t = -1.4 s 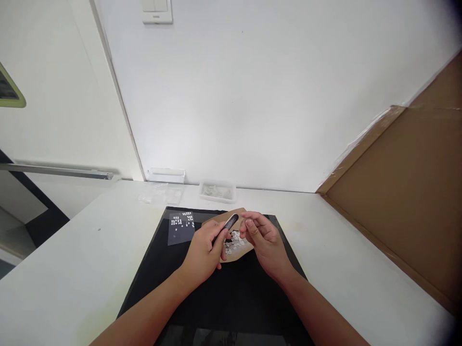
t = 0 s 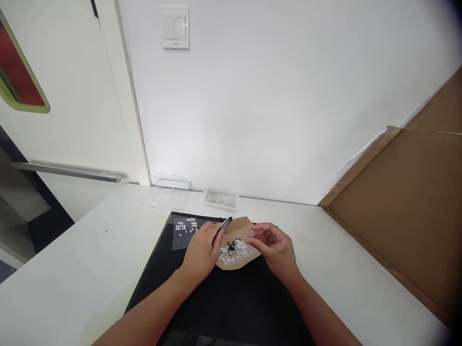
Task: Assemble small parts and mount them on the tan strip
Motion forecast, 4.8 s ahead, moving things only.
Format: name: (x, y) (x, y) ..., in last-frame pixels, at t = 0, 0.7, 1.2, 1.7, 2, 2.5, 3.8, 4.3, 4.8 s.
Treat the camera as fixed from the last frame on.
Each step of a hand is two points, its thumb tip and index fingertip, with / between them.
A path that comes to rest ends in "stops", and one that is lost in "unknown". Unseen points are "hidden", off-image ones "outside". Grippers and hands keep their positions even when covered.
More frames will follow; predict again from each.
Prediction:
dark metal tweezers: (222, 227) (216, 222) (216, 221) (212, 219) (211, 218) (212, 218) (206, 218) (226, 234) (224, 233)
left hand: (221, 231)/(227, 232) (215, 227)/(218, 221) (215, 225)/(217, 219) (211, 223)/(214, 217) (210, 223)/(213, 216) (210, 223)/(214, 216) (207, 221)/(208, 207) (230, 244)/(238, 239) (232, 241)/(234, 244)
right hand: (245, 238)/(251, 229) (233, 186)/(233, 187) (231, 190)/(233, 195) (229, 189)/(228, 195) (225, 198)/(224, 202) (226, 204)/(227, 205) (231, 196)/(233, 201) (235, 243)/(233, 245) (235, 248)/(233, 246)

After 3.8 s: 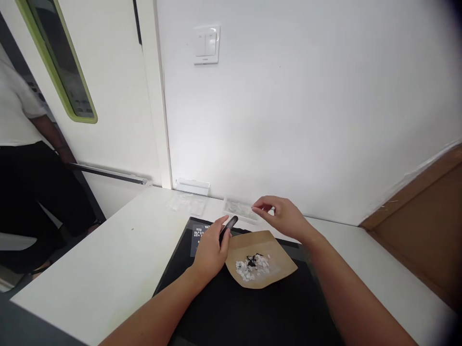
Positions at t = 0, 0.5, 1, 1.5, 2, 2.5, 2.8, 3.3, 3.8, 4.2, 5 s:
dark metal tweezers: (227, 228) (249, 247) (246, 246) (247, 247) (249, 253) (248, 253) (251, 254) (251, 249) (251, 248) (249, 251) (254, 251)
left hand: (228, 230)/(229, 216) (253, 259)/(262, 255) (255, 257)/(257, 260) (254, 255)/(259, 257) (259, 257)/(260, 250) (254, 255)/(256, 250) (255, 256)/(261, 254) (253, 253)/(260, 253) (253, 251)/(261, 257) (255, 254)/(262, 258) (255, 254)/(259, 271)
right hand: (255, 207)/(255, 212) (259, 259)/(256, 261) (258, 264)/(255, 262) (260, 256)/(256, 254) (264, 252)/(263, 256) (260, 253)/(263, 259) (264, 253)/(265, 260) (265, 250)/(266, 259) (264, 249)/(264, 258) (261, 249)/(263, 258) (265, 246)/(266, 255)

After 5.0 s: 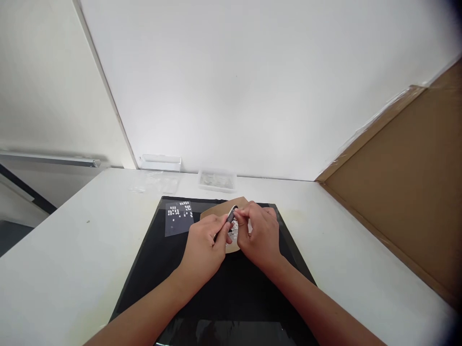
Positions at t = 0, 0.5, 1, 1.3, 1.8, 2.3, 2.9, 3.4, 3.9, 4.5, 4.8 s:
left hand: (228, 224)/(232, 239) (228, 225)/(233, 238) (227, 223)/(230, 241) (225, 222)/(228, 240) (226, 223)/(233, 233) (224, 226)/(234, 217) (224, 226)/(233, 214) stops

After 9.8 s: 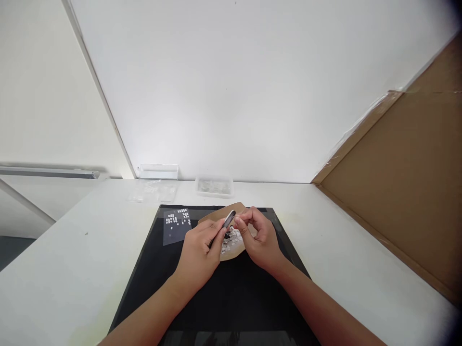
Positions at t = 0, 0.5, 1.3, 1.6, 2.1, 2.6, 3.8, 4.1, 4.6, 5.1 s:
dark metal tweezers: (225, 224) (224, 228) (222, 227) (219, 227) (220, 227) (221, 227) (222, 224) (214, 221) (209, 221) (204, 218)
left hand: (226, 230)/(234, 219) (229, 230)/(236, 220) (227, 230)/(233, 220) (228, 231)/(228, 218) (225, 232)/(225, 218) (222, 231)/(220, 215) (220, 228)/(225, 221) (213, 225)/(217, 215) (213, 225)/(211, 214) (207, 221)/(208, 212)
right hand: (237, 219)/(238, 225) (237, 220)/(237, 223) (236, 221)/(235, 220) (236, 224)/(237, 223) (236, 226)/(237, 226) (233, 225)/(230, 221) (238, 218)/(236, 222) (252, 205)/(254, 203) (257, 204)/(255, 205) (249, 209)/(248, 213)

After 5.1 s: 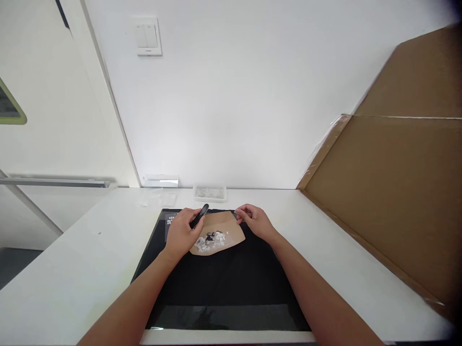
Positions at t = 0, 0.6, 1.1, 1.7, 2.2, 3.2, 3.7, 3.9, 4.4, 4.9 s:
dark metal tweezers: (199, 215) (198, 212) (196, 212) (196, 212) (192, 211) (192, 209) (190, 208) stops
left hand: (202, 217)/(203, 211) (198, 213)/(202, 213) (196, 212)/(199, 216) (195, 214)/(198, 216) (192, 212)/(195, 213) (192, 211)/(192, 211) (189, 211)/(190, 210) stops
right hand: (237, 209)/(237, 213) (243, 207)/(240, 211) (242, 207)/(240, 211) (240, 210)/(239, 210) (237, 214)/(233, 214) (233, 200)/(231, 201) (213, 187)/(211, 188) (213, 183)/(209, 180) (210, 193)/(209, 195) (212, 196)/(212, 196)

